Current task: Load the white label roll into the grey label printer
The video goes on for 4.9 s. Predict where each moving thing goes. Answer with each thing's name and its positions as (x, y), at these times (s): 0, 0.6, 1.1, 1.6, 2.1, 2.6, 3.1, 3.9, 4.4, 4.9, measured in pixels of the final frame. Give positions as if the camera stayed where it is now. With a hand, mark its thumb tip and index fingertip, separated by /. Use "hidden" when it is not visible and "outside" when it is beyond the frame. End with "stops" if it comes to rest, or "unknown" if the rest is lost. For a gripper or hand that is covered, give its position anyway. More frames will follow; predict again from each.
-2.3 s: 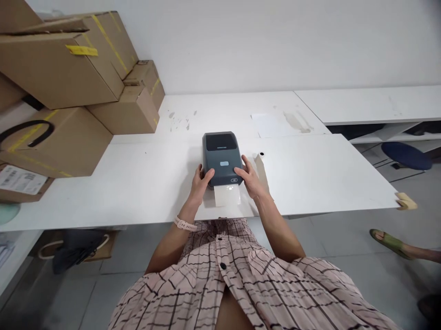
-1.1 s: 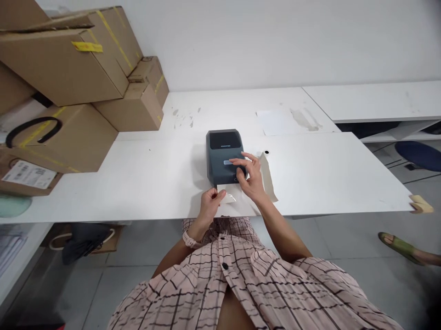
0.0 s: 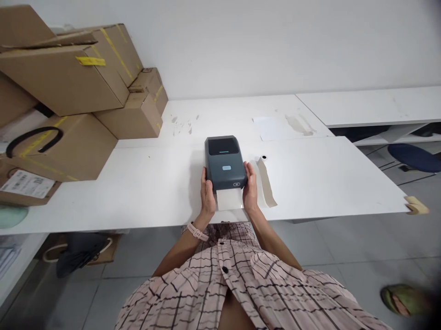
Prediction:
grey label printer with hinged lid: (225, 162) (225, 156) (222, 149) stops
large white label roll: hidden (222, 158) (222, 158) (221, 159) (253, 140) (249, 148) stops
small white paper roll with black core: (263, 160) (263, 160) (263, 160) (263, 160) (263, 160) (263, 160) (238, 146) (223, 163) stops
left hand: (207, 179)/(203, 166) (207, 148)/(202, 134) (210, 165)/(208, 158) (210, 164)/(209, 160) (209, 164)/(209, 159) (209, 164)/(209, 158) (211, 163)/(207, 155) (210, 164)/(206, 151) unknown
right hand: (252, 177)/(250, 162) (247, 135)/(251, 114) (220, 110)/(231, 81) (219, 165)/(206, 144) (252, 145)/(246, 125) (263, 157)/(258, 143) (238, 154)/(230, 144) (225, 180)/(219, 178) (228, 186)/(221, 182) (229, 189)/(222, 182)

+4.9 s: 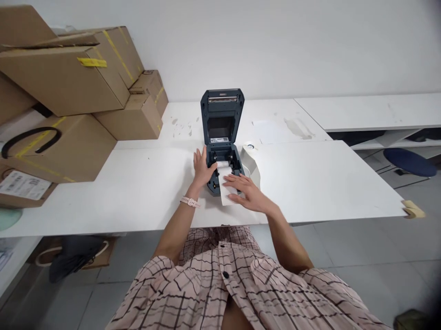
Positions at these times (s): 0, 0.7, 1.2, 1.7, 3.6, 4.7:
grey label printer with hinged lid: (223, 150) (226, 161) (225, 165) (226, 166) (222, 152) (222, 150)
small white paper roll with black core: (223, 165) (223, 165) hidden hidden (223, 163) (270, 164)
right hand: (229, 193)/(223, 185) (251, 136)/(239, 134) (237, 173)/(247, 157) (237, 174)/(245, 157) (222, 159)/(218, 160) (268, 170)/(265, 158)

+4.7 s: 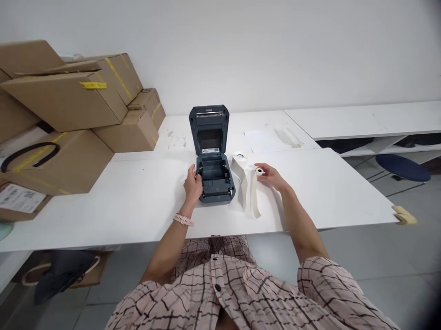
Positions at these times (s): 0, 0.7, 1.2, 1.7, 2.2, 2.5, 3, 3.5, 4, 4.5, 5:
grey label printer with hinged lid: (212, 160) (212, 161) (213, 161) (212, 160) (212, 161) (211, 161) (212, 160) (213, 174) stops
large white label roll: (239, 163) (239, 158) (210, 170) stops
left hand: (199, 175)/(195, 165) (197, 176)/(192, 164) (198, 177)/(192, 165) (198, 176)/(193, 165) (198, 175)/(195, 165) (211, 187)/(214, 180) (215, 213)/(219, 198) (218, 220)/(216, 205) (207, 201)/(210, 190) (206, 204)/(212, 212) (219, 209)/(215, 220)
right hand: (257, 178)/(255, 166) (239, 157)/(238, 148) (210, 180)/(205, 166) (208, 182)/(204, 168) (210, 201)/(205, 189) (217, 192)/(211, 186) (215, 95)/(208, 103) (226, 180)/(217, 177) (231, 186)/(219, 182) (230, 185)/(219, 184) (225, 185)/(218, 181)

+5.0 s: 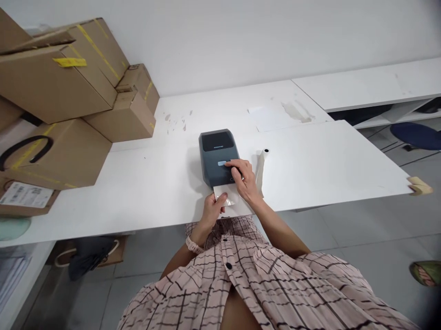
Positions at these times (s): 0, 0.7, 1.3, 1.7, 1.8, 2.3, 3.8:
grey label printer with hinged lid: (220, 159) (220, 159) (220, 160) (220, 159) (220, 158) (216, 147) (217, 144)
left hand: (228, 193)/(224, 203) (205, 187)/(206, 189) (199, 179)/(201, 167) (195, 176)/(200, 163) (192, 169)/(199, 156) (206, 161)/(202, 153) (204, 161)/(205, 160)
right hand: (233, 168)/(225, 164) (230, 179)/(232, 163) (248, 174)/(244, 161) (250, 171)/(244, 158) (251, 163)/(245, 149) (213, 97)/(221, 65) (260, 143)/(258, 129)

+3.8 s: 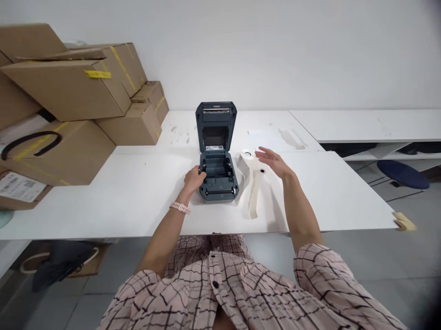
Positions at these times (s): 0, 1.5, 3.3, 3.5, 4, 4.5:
grey label printer with hinged lid: (217, 159) (217, 159) (217, 172) stops
small white paper roll with black core: (261, 173) (215, 174) hidden hidden hidden hidden
left hand: (202, 174)/(204, 173) (210, 172)/(204, 166) (213, 181)/(208, 174) (213, 182)/(208, 174) (214, 203)/(210, 207) (224, 209)/(221, 214)
right hand: (257, 163)/(256, 150) (218, 194)/(210, 187) (227, 178)/(237, 163) (228, 177)/(237, 168) (226, 182)/(223, 168) (216, 187)/(216, 179)

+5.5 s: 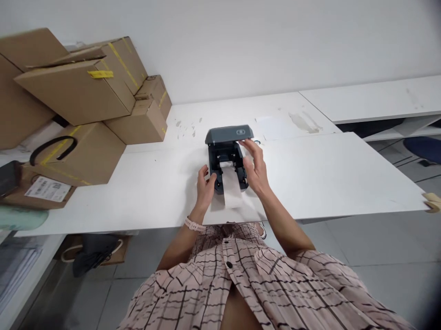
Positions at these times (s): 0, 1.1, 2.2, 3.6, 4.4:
grey label printer with hinged lid: (227, 159) (224, 149) (225, 149) (225, 148) (225, 153)
large white label roll: (257, 145) (257, 145) (257, 145) (225, 160) (225, 160)
small white paper roll with black core: (226, 165) (234, 165) (276, 159) stops
left hand: (213, 172)/(207, 165) (214, 167)/(209, 151) (215, 166)/(209, 151) (216, 166)/(210, 150) (216, 164)/(208, 162)

